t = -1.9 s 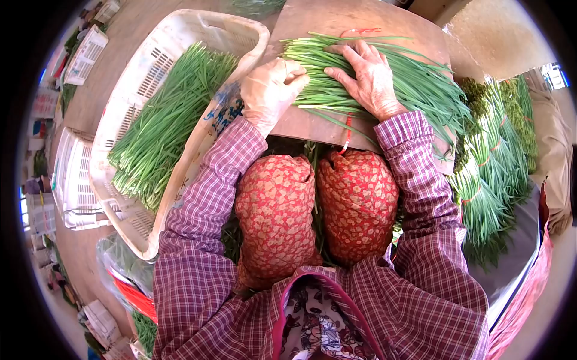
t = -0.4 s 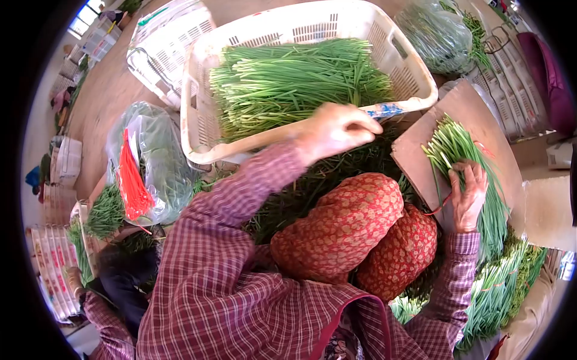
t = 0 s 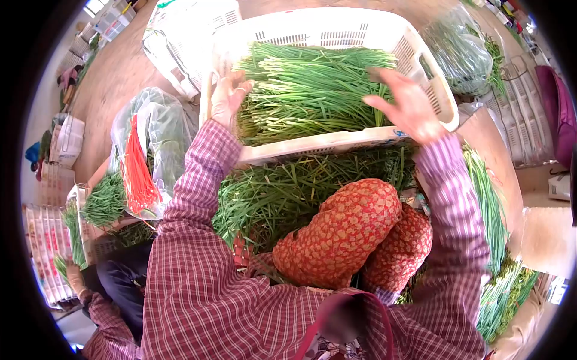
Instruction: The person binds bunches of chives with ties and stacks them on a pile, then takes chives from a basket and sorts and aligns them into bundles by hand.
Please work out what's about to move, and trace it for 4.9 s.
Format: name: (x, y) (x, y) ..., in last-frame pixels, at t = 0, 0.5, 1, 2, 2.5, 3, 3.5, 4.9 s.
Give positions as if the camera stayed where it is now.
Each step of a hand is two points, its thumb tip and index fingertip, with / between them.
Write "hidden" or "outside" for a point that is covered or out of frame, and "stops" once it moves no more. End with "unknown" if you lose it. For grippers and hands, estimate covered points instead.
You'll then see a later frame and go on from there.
bunch of green chives: hidden (300, 72) (299, 71) (300, 81) (294, 87) (314, 73) (325, 68) hidden
left hand: (252, 85)/(245, 74) (268, 93)/(261, 86) (268, 92)/(257, 79) (273, 109)/(264, 86) (271, 88)/(269, 75) (289, 91)/(270, 59) (310, 76)/(281, 36) unknown
right hand: (366, 99)/(373, 71) (279, 82)/(284, 53) (279, 74)/(287, 54) (281, 88)/(282, 66) (275, 99)/(270, 72) (297, 64)/(307, 44) (310, 53)/(324, 37) unknown

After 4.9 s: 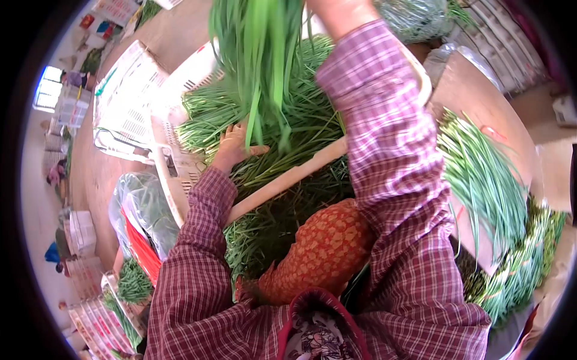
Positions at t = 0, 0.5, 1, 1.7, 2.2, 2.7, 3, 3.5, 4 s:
bunch of green chives: hidden (334, 234) (300, 302) (271, 250) (247, 259) (228, 266) (229, 263) (219, 253) (225, 258)

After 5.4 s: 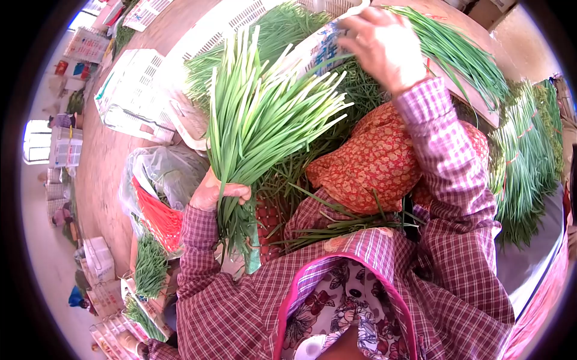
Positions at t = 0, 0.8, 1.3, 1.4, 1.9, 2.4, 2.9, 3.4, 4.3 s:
bunch of green chives: (252, 130) (263, 116) (260, 109) (255, 105) (231, 94) (225, 90) (234, 94) (234, 97) (226, 97)
left hand: (245, 190)/(248, 166) (236, 174)/(239, 143) (232, 172)/(238, 144) (229, 164)/(233, 140) (207, 130)/(196, 100) (183, 125)/(180, 95) (188, 126)/(198, 82) (182, 125)/(197, 86) (180, 129)/(178, 96)
right hand: (338, 41)/(344, 28) (358, 34)/(359, 33) (308, 66)/(306, 62) (311, 65)/(306, 62) (395, 23)/(395, 19) (329, 28)/(332, 18) (275, 70)/(289, 59) (287, 68)/(289, 57) (356, 53)/(355, 47)

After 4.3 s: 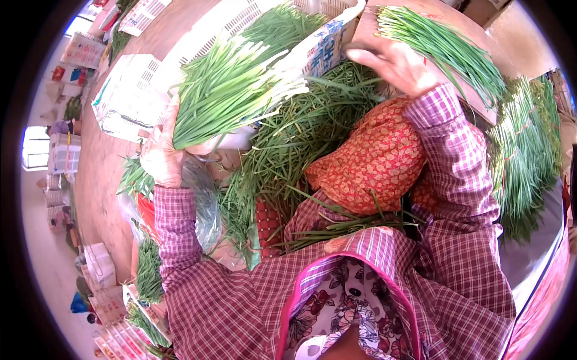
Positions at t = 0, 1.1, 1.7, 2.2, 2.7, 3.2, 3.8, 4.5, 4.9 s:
bunch of green chives: (224, 101) (226, 93) (229, 93) (200, 100) (210, 90) (205, 95) (212, 93) (231, 106) (230, 116)
left hand: (178, 134)/(175, 101) (181, 126)/(179, 88) (184, 127)/(186, 89) (163, 120)/(163, 107) (177, 116)/(169, 99) (174, 128)/(165, 105) (173, 128)/(166, 99) (173, 132)/(187, 96) (167, 137)/(190, 103)
right hand: (352, 54)/(352, 48) (297, 74)/(292, 75) (288, 81)/(281, 82) (374, 53)/(368, 63) (279, 69)/(284, 85) (319, 67)/(321, 95) (314, 82)/(318, 88) (278, 30)/(262, 18) (364, 37)/(358, 27)

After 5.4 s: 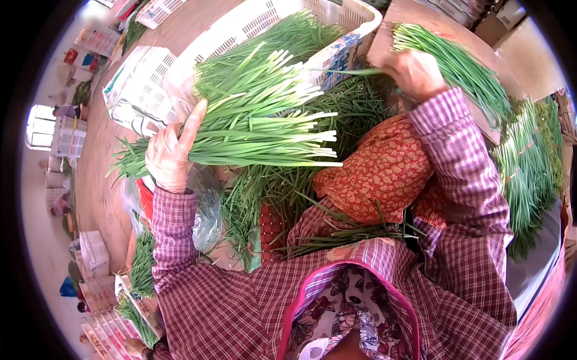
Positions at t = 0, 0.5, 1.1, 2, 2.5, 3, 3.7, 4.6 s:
bunch of green chives: (242, 122) (247, 130) (246, 131) (252, 139) (248, 128) (243, 126) (234, 99) (249, 109)
left hand: (174, 135)/(204, 101) (185, 127)/(217, 100) (182, 132)/(213, 106) (199, 129)/(230, 100) (190, 134)/(202, 104) (188, 135)/(198, 103) (221, 155)/(227, 142) (233, 166)/(242, 149)
right hand: (386, 69)/(388, 67) (299, 81)/(292, 73) (373, 67)/(375, 64) (263, 101)/(269, 87) (341, 72)/(346, 63) (319, 104)/(318, 93) (376, 88)/(373, 80) (344, 86)/(350, 82)

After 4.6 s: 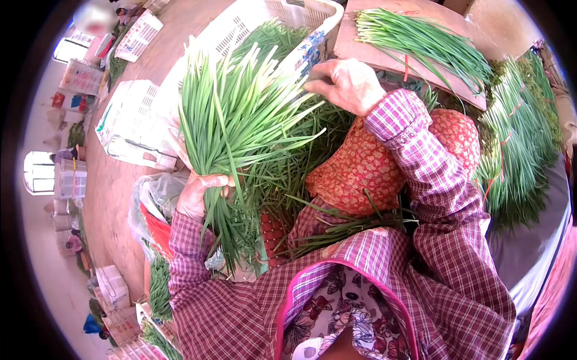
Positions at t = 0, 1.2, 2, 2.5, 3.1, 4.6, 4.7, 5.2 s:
bunch of green chives: (227, 126) (229, 136) (202, 130) (188, 137) (177, 141) (273, 141) (276, 143) (286, 149)
left hand: (221, 181)/(228, 164) (226, 186)/(233, 184) (201, 175)/(215, 166) (193, 174)/(207, 166) (188, 177)/(201, 168) (170, 105)/(242, 46) (189, 99)/(255, 45) (209, 95)/(248, 47)
right hand: (307, 86)/(314, 81) (343, 42)/(349, 40) (250, 130)/(255, 119) (279, 154)/(270, 112) (318, 122)/(327, 97) (272, 125)/(262, 118) (269, 135)/(256, 126) (277, 100)/(287, 106)

